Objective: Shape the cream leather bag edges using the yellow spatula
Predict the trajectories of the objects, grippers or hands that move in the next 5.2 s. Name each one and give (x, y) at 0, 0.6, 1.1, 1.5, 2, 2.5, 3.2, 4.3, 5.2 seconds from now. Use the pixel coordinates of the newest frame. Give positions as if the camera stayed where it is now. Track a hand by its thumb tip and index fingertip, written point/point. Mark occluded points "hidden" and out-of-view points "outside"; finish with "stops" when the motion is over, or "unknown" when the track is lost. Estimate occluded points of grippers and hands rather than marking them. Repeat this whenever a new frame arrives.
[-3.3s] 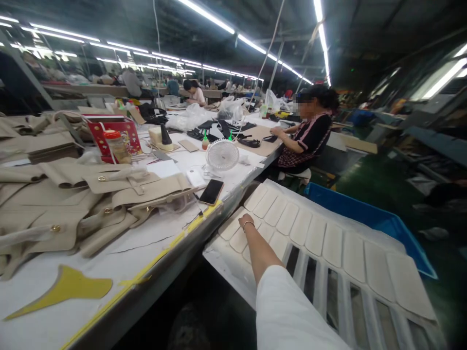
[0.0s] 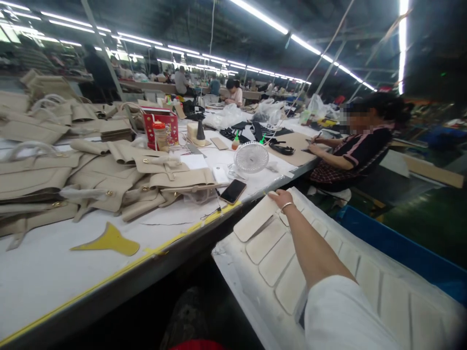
cream oblong base panel with lining: (255, 218) (275, 207) (130, 259) hidden hidden hidden outside outside outside
right hand: (273, 195)/(278, 200) (299, 194)/(296, 200) (171, 226)/(162, 227) outside unknown

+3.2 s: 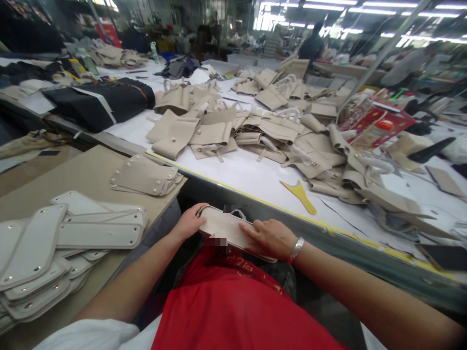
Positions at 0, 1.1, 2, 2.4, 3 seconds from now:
cream oblong base panel with lining: (232, 229) (239, 230) stops
beige leather bag body with handle: (235, 245) (226, 242) (242, 251) (246, 254) (239, 249)
left hand: (205, 218)/(209, 205) (242, 258)/(258, 240) (239, 237)/(245, 222) (211, 215)/(209, 206) (214, 217)/(216, 213)
right hand: (248, 249)/(241, 226) (269, 229)/(256, 232) (265, 233)/(257, 232) (267, 232)/(260, 235) (275, 232)/(265, 230)

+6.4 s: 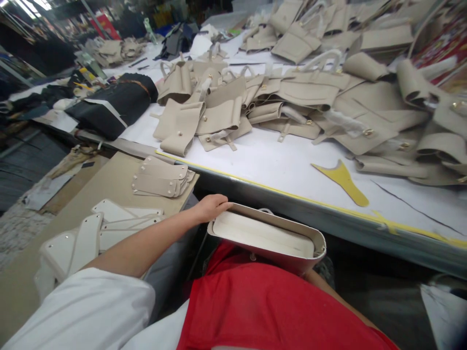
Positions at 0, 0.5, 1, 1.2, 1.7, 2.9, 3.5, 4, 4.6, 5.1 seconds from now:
cream oblong base panel with lining: (263, 234) (264, 237) (255, 236) (254, 235) (256, 240) (260, 236) (260, 237) (260, 239) (263, 237) (253, 238)
beige leather bag body with handle: (264, 249) (266, 252) (257, 248) (257, 248) (258, 233) (261, 242) (260, 243) (260, 245) (264, 243) (253, 239)
left hand: (231, 203)/(223, 210) (216, 218)/(209, 225) (227, 223)/(216, 229) (221, 223)/(215, 228) (215, 219)/(210, 224) (217, 216)/(214, 223) (216, 217)/(212, 224) (219, 219)/(212, 226) (221, 218)/(214, 223) (223, 223)/(212, 226)

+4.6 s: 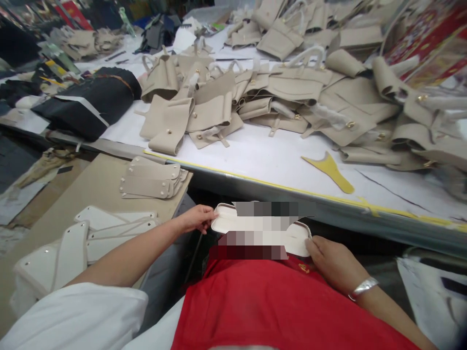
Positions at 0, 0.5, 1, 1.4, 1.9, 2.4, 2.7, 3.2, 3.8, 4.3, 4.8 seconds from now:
cream oblong base panel with lining: (260, 229) (251, 231) (249, 228) (250, 229) (249, 230) (249, 229) (249, 229) (253, 232) (256, 231) (254, 230) (260, 237)
beige leather bag body with handle: (261, 235) (251, 232) (250, 225) (252, 226) (250, 227) (251, 227) (250, 226) (253, 230) (257, 232) (254, 229) (260, 241)
left hand: (218, 215)/(210, 221) (219, 220)/(208, 224) (284, 263)/(294, 247) (284, 265)/(293, 246) (283, 265)/(291, 246) (285, 268)/(293, 245) (284, 262)/(292, 244) (268, 252)/(276, 227) (217, 215)/(210, 217) (220, 216)/(214, 215) (273, 225)/(281, 221)
right hand: (303, 240)/(308, 254) (300, 247)/(305, 257) (307, 242)/(306, 255) (309, 243)/(311, 252) (304, 245)/(309, 252) (307, 235)/(306, 251) (304, 238)/(310, 248) (294, 237)/(307, 248) (294, 236)/(305, 244) (297, 236)/(308, 242) (294, 230)/(288, 225)

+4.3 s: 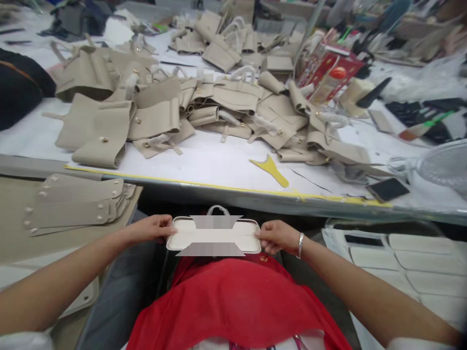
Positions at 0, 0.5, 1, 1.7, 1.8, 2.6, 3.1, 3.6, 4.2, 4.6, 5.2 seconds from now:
cream oblong base panel with lining: (214, 236) (220, 242) (225, 243) (212, 240) (211, 241) (213, 239) (210, 244) (213, 243) (212, 241) (211, 239) (210, 237)
beige leather bag body with handle: (214, 235) (221, 245) (223, 247) (213, 235) (212, 235) (214, 233) (212, 249) (214, 248) (214, 245) (212, 241) (210, 238)
left hand: (177, 229)/(171, 229) (230, 227)/(238, 222) (225, 230)/(236, 228) (202, 225)/(215, 227) (200, 226)/(213, 226) (176, 228)/(185, 224) (215, 264)/(220, 253) (218, 263)/(224, 255) (219, 253)/(219, 247) (222, 252)/(217, 253) (220, 248)/(216, 249)
right hand: (251, 233)/(261, 236) (248, 228)/(244, 224) (247, 227)/(246, 230) (223, 227)/(231, 221) (215, 227)/(223, 220) (206, 225)/(214, 219) (249, 261)/(247, 252) (248, 262)/(246, 263) (246, 253)/(255, 237) (244, 250)/(250, 264) (232, 247)/(223, 257)

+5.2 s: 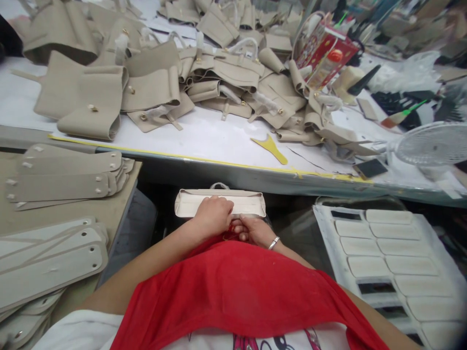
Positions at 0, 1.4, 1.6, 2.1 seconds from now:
beige leather bag body with handle: (220, 206) (222, 208) (223, 207) (230, 202)
left hand: (232, 213)/(227, 215) (181, 213)/(183, 213) (177, 212)/(181, 207) (195, 213)/(198, 194)
right hand: (240, 215)/(234, 223) (197, 214)/(186, 230) (193, 215)/(182, 231) (214, 208)/(204, 232)

